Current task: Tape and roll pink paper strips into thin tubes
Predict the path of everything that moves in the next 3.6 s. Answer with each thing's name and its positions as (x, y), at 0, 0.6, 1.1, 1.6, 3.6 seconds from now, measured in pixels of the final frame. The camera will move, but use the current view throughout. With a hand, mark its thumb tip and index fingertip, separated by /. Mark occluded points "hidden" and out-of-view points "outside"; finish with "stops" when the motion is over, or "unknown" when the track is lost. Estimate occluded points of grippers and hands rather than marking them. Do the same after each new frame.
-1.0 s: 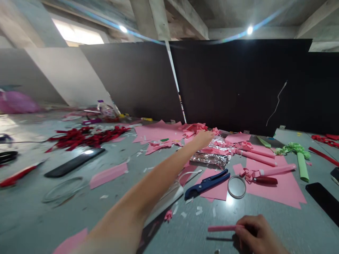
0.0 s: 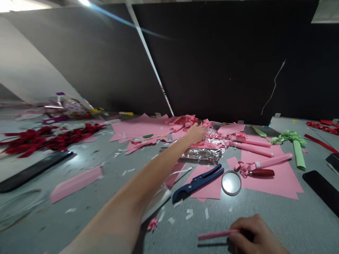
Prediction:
thin rolled pink paper strip: (217, 234) (218, 233) (224, 226) (222, 229) (222, 232)
left hand: (206, 138)/(207, 132) (207, 132)/(206, 128) (212, 209)/(215, 206) (211, 228)/(211, 236) (194, 134)/(194, 129)
right hand: (226, 234)/(227, 246) (228, 234)/(228, 249) (232, 224)/(234, 248) (231, 225)/(232, 238) (232, 227)/(229, 236)

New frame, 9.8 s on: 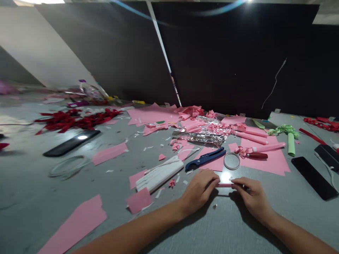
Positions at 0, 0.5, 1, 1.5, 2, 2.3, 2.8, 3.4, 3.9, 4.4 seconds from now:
thin rolled pink paper strip: (226, 186) (223, 191) (224, 188) (224, 188) (228, 198) (225, 197) (231, 203) (223, 201) stops
thin roll of tape: (231, 161) (231, 161) (231, 161) (231, 161) (231, 161) (231, 161) (231, 160) (227, 185) stops
left hand: (219, 182)/(220, 186) (217, 192)/(219, 197) (216, 189)/(220, 192) (220, 191)/(223, 190) (221, 200)/(223, 203) (220, 199)/(226, 197) (221, 202)/(221, 208) (222, 199)/(225, 192) (223, 202)/(218, 205) (222, 201)/(219, 204)
right hand: (234, 185)/(229, 184) (228, 191)/(226, 193) (229, 189)/(228, 195) (230, 189)/(226, 190) (236, 184)/(231, 180) (227, 201)/(225, 204) (239, 176)/(231, 166) (231, 203)/(228, 204) (229, 206)/(231, 210) (232, 208)/(229, 209)

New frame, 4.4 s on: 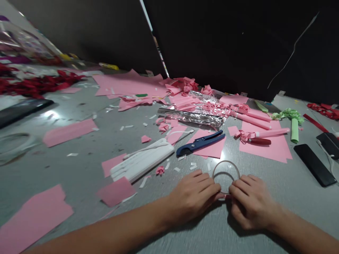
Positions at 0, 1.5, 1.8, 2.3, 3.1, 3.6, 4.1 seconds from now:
thin rolled pink paper strip: (225, 196) (228, 197) (228, 197) (227, 195) (233, 196) (228, 180) (228, 178)
thin roll of tape: (226, 177) (237, 176) (245, 159) (245, 153) stops
left hand: (222, 193)/(218, 195) (219, 183)/(220, 191) (209, 161)/(208, 164) (219, 191)/(224, 191) (220, 200)/(228, 197) (223, 196)/(226, 188) (225, 198)/(230, 188)
right hand: (232, 199)/(229, 199) (232, 196)/(225, 187) (240, 171)/(238, 172) (233, 184)/(227, 179) (239, 175)/(241, 183) (239, 167)/(244, 175) (233, 177)/(239, 185)

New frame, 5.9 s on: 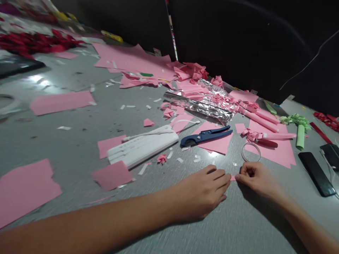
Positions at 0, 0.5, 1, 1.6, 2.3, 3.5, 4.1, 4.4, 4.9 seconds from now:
thin rolled pink paper strip: (233, 178) (232, 178) (234, 180) (231, 182) (230, 190) (228, 207) (229, 211) (227, 212) (232, 194)
left hand: (227, 198)/(230, 186) (228, 197)/(232, 185) (227, 196)/(233, 185) (222, 190)/(228, 186) (225, 188)/(225, 190) (230, 186)/(233, 187) (229, 188)/(234, 187) (231, 190)/(237, 190) (235, 182)/(238, 180)
right hand: (235, 177)/(244, 182) (233, 176)/(244, 183) (241, 171)/(243, 180) (243, 172)/(238, 169) (232, 196)/(229, 193) (224, 192)/(222, 199) (227, 192)/(223, 204) (227, 195)/(223, 203) (237, 179)/(233, 186)

